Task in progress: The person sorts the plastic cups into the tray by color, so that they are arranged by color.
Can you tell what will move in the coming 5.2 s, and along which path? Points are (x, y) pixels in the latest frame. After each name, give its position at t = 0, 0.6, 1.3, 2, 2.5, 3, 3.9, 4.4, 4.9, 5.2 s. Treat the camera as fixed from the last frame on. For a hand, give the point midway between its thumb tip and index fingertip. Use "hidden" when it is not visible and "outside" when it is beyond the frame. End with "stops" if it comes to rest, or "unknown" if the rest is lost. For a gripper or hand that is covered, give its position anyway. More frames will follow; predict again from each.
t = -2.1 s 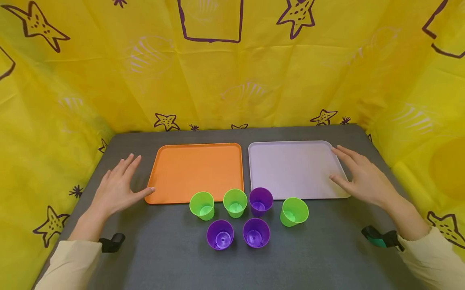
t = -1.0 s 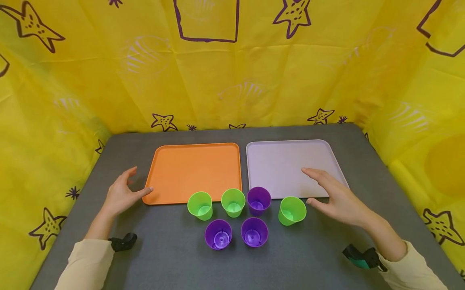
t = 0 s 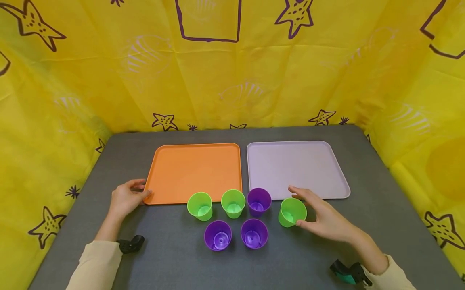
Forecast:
green plastic cup: (292, 212) (292, 212) (295, 204) (282, 179) (254, 167) (225, 156) (182, 153) (175, 159) (164, 160) (160, 160)
right hand: (292, 207) (290, 210) (293, 203) (279, 180) (250, 166) (219, 153) (173, 148) (165, 153) (153, 156) (150, 156)

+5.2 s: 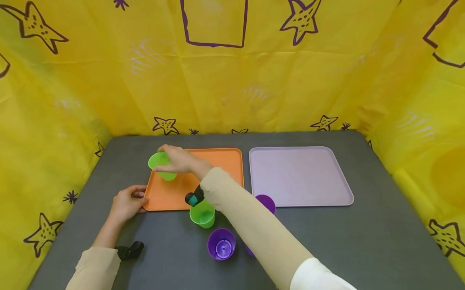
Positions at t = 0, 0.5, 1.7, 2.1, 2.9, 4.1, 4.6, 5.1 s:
green plastic cup: (203, 215) (203, 215) (203, 215) (203, 215) (203, 215) (199, 211) (196, 196) (196, 178)
right hand: (152, 160) (150, 165) (154, 156) (163, 173) (190, 207) (193, 212) (190, 197) (189, 176)

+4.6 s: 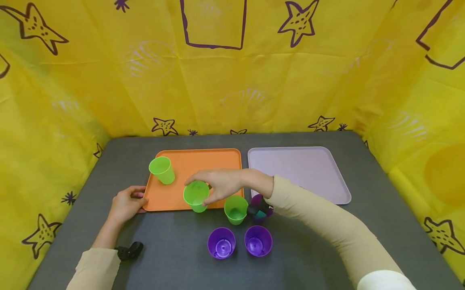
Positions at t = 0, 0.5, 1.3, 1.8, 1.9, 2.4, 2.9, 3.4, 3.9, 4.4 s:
green plastic cup: (196, 196) (196, 178) (195, 168) stops
right hand: (190, 196) (189, 176) (188, 165) (188, 165) (188, 165) (189, 158) (192, 160) (200, 177) (215, 193) (226, 206)

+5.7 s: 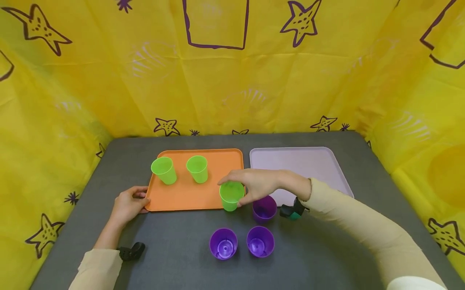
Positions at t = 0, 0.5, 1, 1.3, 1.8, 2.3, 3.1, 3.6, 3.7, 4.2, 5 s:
green plastic cup: (232, 195) (227, 180) (227, 171) (227, 169) stops
right hand: (226, 197) (221, 180) (220, 169) (220, 167) (222, 165) (221, 165) (229, 157) (254, 157) (260, 158) (289, 162) (341, 171)

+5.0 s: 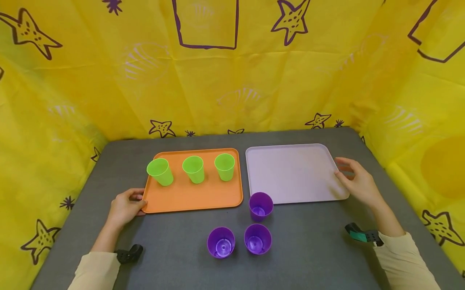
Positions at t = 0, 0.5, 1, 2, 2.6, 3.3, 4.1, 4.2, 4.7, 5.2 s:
purple plastic cup: (221, 242) (221, 242) (221, 242) (221, 242) (221, 242) (221, 242) (221, 242) (220, 243) (220, 237) (225, 207)
left hand: (140, 197) (141, 198) (140, 197) (136, 194) (162, 197) (203, 225) (221, 247) (221, 248) (222, 243) (227, 211)
right hand: (335, 167) (343, 177) (344, 181) (344, 185) stops

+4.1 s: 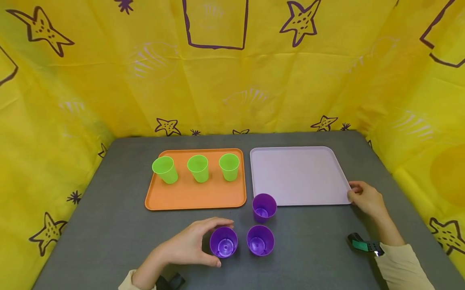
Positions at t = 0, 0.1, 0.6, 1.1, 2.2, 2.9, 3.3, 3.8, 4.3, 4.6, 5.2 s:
purple plastic cup: (223, 242) (223, 243) (223, 237) (229, 207) (265, 166) (271, 168) stops
left hand: (224, 247) (224, 247) (225, 243) (231, 211) (267, 164) (274, 164) (275, 164) (276, 159) (280, 166) (276, 183) (263, 202)

